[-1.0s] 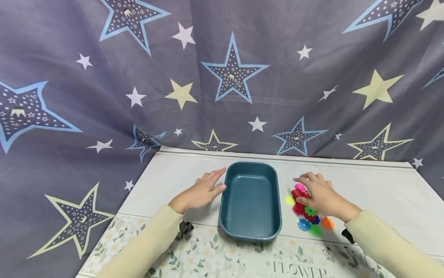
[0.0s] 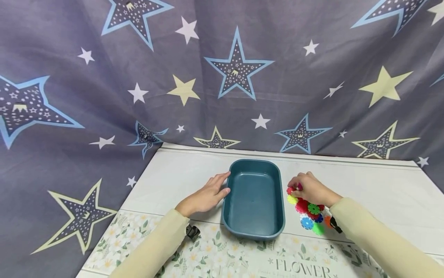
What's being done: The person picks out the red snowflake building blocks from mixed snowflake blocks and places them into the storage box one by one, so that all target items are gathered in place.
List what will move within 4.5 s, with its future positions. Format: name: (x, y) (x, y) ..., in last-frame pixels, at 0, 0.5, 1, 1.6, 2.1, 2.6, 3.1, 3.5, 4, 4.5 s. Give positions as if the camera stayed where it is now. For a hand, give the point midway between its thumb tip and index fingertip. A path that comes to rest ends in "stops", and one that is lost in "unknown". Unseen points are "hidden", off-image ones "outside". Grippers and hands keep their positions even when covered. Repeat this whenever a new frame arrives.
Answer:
red snowflake block: (291, 191) (288, 181) (259, 219) (262, 225) stops
red snowflake block: hidden (301, 194) (301, 194) (301, 194) (301, 194) (301, 193) (301, 193) (300, 194) (275, 195) (262, 210)
right hand: (285, 190) (283, 182) (255, 216) (258, 216) (255, 205) (288, 190) (295, 192) (296, 191) (270, 194) (256, 205)

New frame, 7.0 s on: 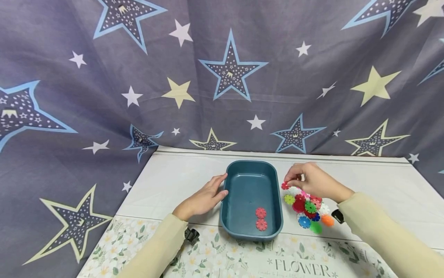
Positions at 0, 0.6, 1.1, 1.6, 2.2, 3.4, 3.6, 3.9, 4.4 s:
red snowflake block: (285, 186) (260, 200) stops
red snowflake block: (316, 200) hidden hidden hidden hidden (312, 188) (301, 185) (284, 184) (260, 191)
right hand: (281, 185) (256, 195) (255, 197) (263, 179) (296, 190) (307, 187) (296, 185) (279, 182) (255, 187)

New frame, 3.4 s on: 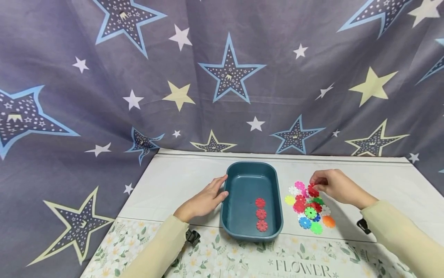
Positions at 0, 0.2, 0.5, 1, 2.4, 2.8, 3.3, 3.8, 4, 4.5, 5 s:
red snowflake block: (312, 188) (300, 185) (284, 184) (260, 192) stops
red snowflake block: (314, 194) (314, 194) (314, 194) (314, 194) (314, 194) (314, 194) (312, 191) (310, 188) (301, 181) (274, 176) (257, 182)
right hand: (307, 187) (296, 186) (279, 183) (255, 187) (272, 173) (297, 182) (307, 192) (306, 185) (298, 179) (270, 175) (254, 178)

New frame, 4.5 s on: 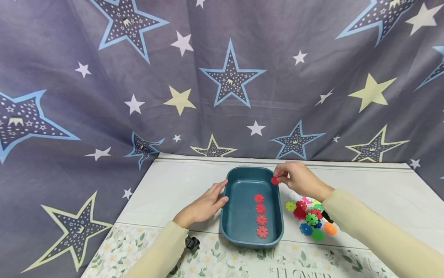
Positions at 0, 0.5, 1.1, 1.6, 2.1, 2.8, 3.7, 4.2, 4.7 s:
red snowflake block: (275, 181) (258, 187) (259, 190) stops
red snowflake block: (300, 213) (300, 213) (300, 213) (300, 213) (300, 213) (300, 213) (299, 207) (280, 196) (264, 203)
right hand: (271, 180) (254, 183) (257, 183) (259, 178) (290, 180) (305, 207) (293, 207) (276, 196) (260, 203)

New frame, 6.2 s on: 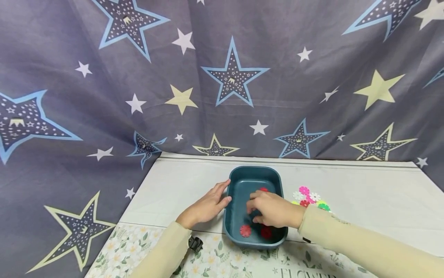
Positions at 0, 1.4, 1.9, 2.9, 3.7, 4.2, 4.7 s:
red snowflake block: hidden (322, 213) (313, 203) (252, 210) (248, 217) stops
right hand: (246, 217) (314, 214) (305, 201) (246, 209) (242, 213) (271, 191) (300, 206)

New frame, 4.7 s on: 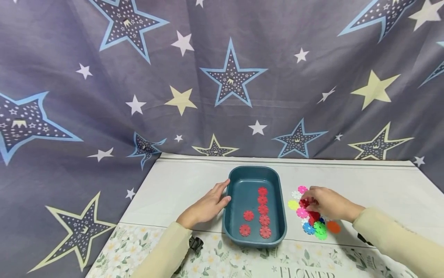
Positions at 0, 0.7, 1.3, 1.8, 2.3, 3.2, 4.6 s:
red snowflake block: (304, 203) (300, 196) (280, 193) (253, 201) (248, 204) stops
red snowflake block: (314, 215) (314, 215) (314, 215) (314, 215) (314, 215) (314, 215) (309, 202)
right hand: (299, 205) (298, 195) (278, 192) (249, 198) (243, 200) (282, 194) (304, 201)

